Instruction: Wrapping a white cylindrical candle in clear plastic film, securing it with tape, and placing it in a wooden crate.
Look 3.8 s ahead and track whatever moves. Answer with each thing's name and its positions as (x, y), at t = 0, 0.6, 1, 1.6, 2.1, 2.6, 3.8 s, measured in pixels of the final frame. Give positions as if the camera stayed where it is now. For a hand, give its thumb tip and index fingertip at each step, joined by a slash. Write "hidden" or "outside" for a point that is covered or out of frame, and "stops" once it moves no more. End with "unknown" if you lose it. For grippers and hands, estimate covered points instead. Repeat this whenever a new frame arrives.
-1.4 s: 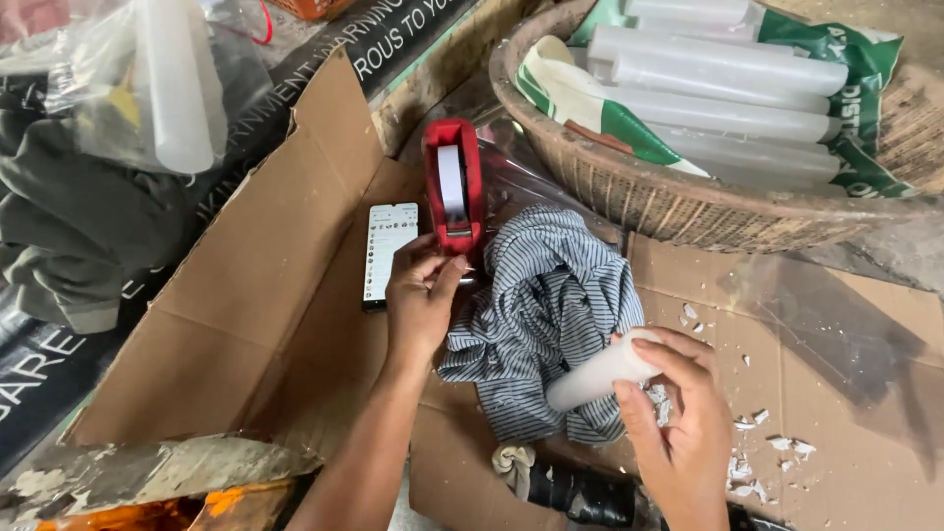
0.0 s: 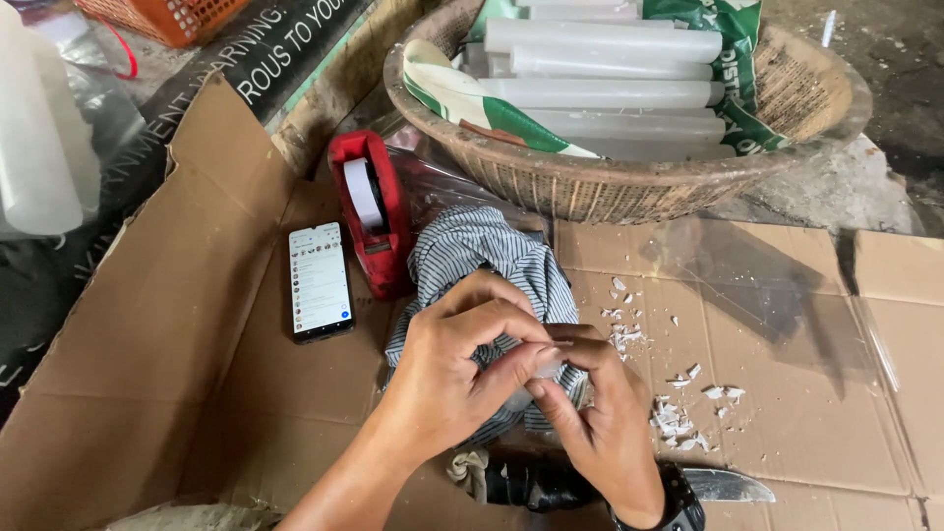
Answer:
white cylindrical candle in clear film: (537, 375) (533, 376) (545, 377) (550, 378) (602, 411) (596, 398) outside
left hand: (549, 345)/(543, 342) (534, 321)/(524, 340) (552, 449)/(559, 381) (529, 414)/(526, 329) (575, 475)/(535, 437) (564, 441)/(556, 365) outside
right hand: (538, 381)/(553, 351) (539, 393)/(544, 362) (551, 391)/(539, 347) (572, 388)/(557, 337) (714, 349)/(650, 372) (733, 389)/(667, 371) outside

